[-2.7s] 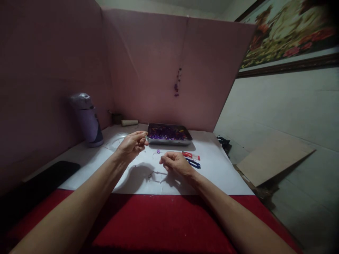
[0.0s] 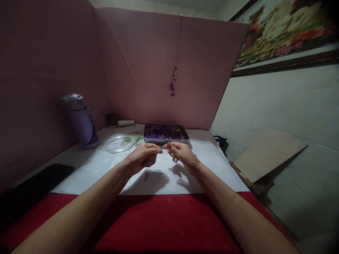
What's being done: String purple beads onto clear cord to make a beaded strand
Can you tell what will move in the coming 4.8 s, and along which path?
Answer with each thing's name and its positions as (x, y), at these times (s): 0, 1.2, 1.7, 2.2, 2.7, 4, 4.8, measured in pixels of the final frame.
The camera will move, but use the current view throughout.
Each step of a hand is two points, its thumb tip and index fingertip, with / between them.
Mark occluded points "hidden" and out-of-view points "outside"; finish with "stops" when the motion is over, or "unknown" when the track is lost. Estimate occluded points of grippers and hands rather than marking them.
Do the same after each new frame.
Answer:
blue thread snips: (188, 162) (188, 162) (179, 160) (206, 161) (180, 143) (187, 142) (198, 162)
clear beading cord: (163, 149) (153, 140) (150, 139) (153, 140) (155, 142) (145, 134) (146, 135)
left hand: (163, 151)/(160, 153) (152, 140)/(149, 141) (150, 139)/(147, 140) (154, 139)/(149, 142) (156, 142)/(152, 143) (146, 135)/(141, 138) (146, 136)/(143, 138)
right hand: (168, 143)/(165, 149) (188, 153)/(189, 154) (191, 162)/(186, 161) (222, 165)/(213, 166) (190, 147)/(188, 157) (187, 153)/(191, 157) (199, 173)/(203, 175)

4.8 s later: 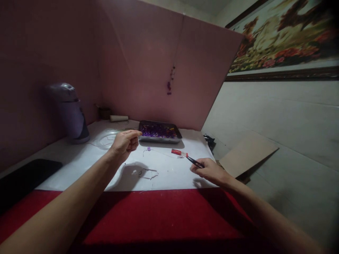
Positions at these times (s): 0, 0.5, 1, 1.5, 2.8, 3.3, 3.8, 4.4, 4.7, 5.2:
blue thread snips: (195, 162) (189, 175) (191, 169) (195, 186) (171, 154) (162, 146) (165, 152) (165, 152) (164, 152) (178, 139)
clear beading cord: (142, 133) (142, 134) (143, 135) (143, 135) (147, 138) (150, 141) (152, 144) (152, 145) (152, 145) (152, 142)
left hand: (142, 134)/(140, 136) (142, 135)/(138, 137) (143, 136)/(139, 137) (143, 135)/(138, 137) (147, 139)/(144, 140) (149, 142)/(147, 143) (151, 145)/(150, 147) (151, 146)/(150, 148) (152, 146)/(150, 148) (151, 144)/(147, 146)
right hand: (190, 170)/(193, 173) (191, 181)/(192, 184) (186, 171)/(186, 171) (199, 190)/(197, 193) (170, 148)/(170, 160) (160, 135)/(158, 148) (160, 140)/(159, 150) (160, 140)/(159, 151) (160, 141)/(159, 151) (178, 131)/(175, 140)

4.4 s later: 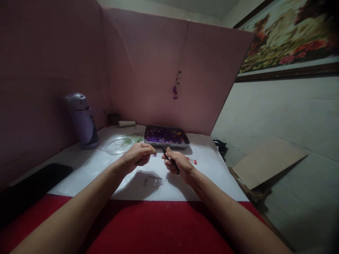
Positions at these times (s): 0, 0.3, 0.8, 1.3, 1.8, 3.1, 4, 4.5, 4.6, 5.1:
blue thread snips: (171, 159) (170, 159) (184, 145) (192, 153) (190, 153) (195, 160) stops
clear beading cord: (157, 152) (157, 151) (157, 148) (159, 148) (163, 150) (163, 151) stops
left hand: (156, 152)/(155, 154) (157, 152)/(155, 154) (156, 150)/(152, 152) (159, 150)/(156, 151) (161, 154)/(161, 154) (160, 151)/(158, 152) (163, 152)/(162, 154) (163, 151)/(162, 152) (163, 149)/(162, 150) (165, 151)/(164, 152)
right hand: (165, 146)/(164, 157) (165, 147)/(165, 157) (184, 137)/(182, 146) (193, 152)/(193, 154) (189, 155)/(188, 155) (166, 154)/(169, 158) (162, 159)/(163, 158) (164, 153)/(164, 160) (165, 152)/(165, 160) (165, 156)/(168, 159)

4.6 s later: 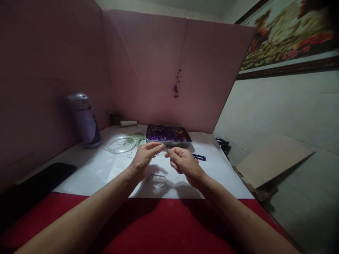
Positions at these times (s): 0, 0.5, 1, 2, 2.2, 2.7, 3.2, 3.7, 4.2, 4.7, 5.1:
clear beading cord: (166, 148) (167, 150) (165, 146) (171, 153) (170, 152) (166, 152) (167, 143) (175, 135) (158, 139) (167, 153) (166, 150)
left hand: (165, 147)/(164, 148) (167, 149)/(166, 150) (164, 144)/(163, 144) (171, 154)/(171, 152) (170, 154)/(170, 152) (166, 150)/(165, 151) (158, 143)/(155, 144) (152, 143)/(150, 141) (134, 137)/(133, 134) (153, 158)/(151, 155) (151, 150)/(151, 151)
right hand: (167, 150)/(167, 158) (167, 154)/(171, 157) (174, 145)/(168, 150) (169, 149)/(165, 153) (168, 149)/(166, 155) (165, 152)/(165, 164) (183, 138)/(180, 143) (205, 127)/(202, 130) (186, 138)/(182, 143) (179, 144)/(176, 149) (178, 146)/(175, 151)

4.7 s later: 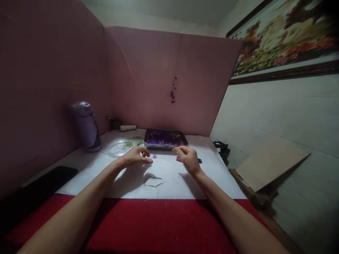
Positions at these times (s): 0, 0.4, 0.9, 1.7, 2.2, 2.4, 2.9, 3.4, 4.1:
left hand: (151, 160)/(149, 158) (148, 153)/(149, 154) (126, 139)/(126, 136) (160, 138)/(162, 139) (166, 144)/(168, 143) (166, 144)/(167, 144) (166, 142)/(165, 143) (165, 140)/(164, 140) (163, 142)/(166, 142)
right hand: (175, 147)/(172, 151) (174, 149)/(171, 153) (173, 151)/(170, 156) (170, 152)/(167, 158) stops

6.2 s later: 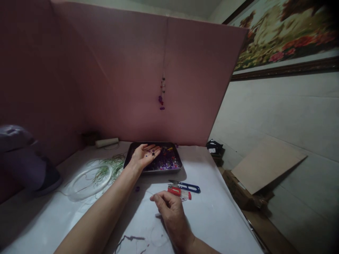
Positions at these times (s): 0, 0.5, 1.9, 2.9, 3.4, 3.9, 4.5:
left hand: (149, 145)/(155, 143) (152, 154)/(151, 143) (153, 152)/(156, 146) (156, 153)/(160, 149) (155, 148)/(157, 152) (160, 168)/(159, 167) (168, 167)/(160, 173)

